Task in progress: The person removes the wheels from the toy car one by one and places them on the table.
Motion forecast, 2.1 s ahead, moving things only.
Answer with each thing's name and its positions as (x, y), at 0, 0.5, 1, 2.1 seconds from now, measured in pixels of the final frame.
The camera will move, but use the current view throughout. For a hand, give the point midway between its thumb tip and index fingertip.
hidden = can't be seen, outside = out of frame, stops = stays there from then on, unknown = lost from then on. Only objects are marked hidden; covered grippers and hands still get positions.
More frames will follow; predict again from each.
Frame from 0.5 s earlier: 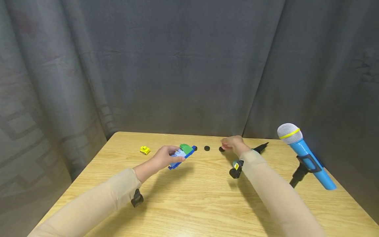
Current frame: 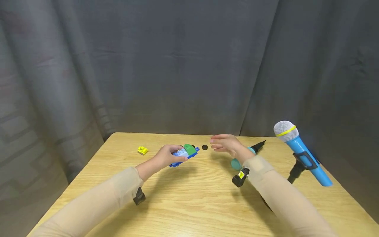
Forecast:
blue and green toy car: (184, 155) (187, 156) (189, 156) (184, 165)
left hand: (187, 155) (192, 157) (191, 157) (176, 165)
right hand: (213, 140) (201, 146) (196, 152) (192, 164)

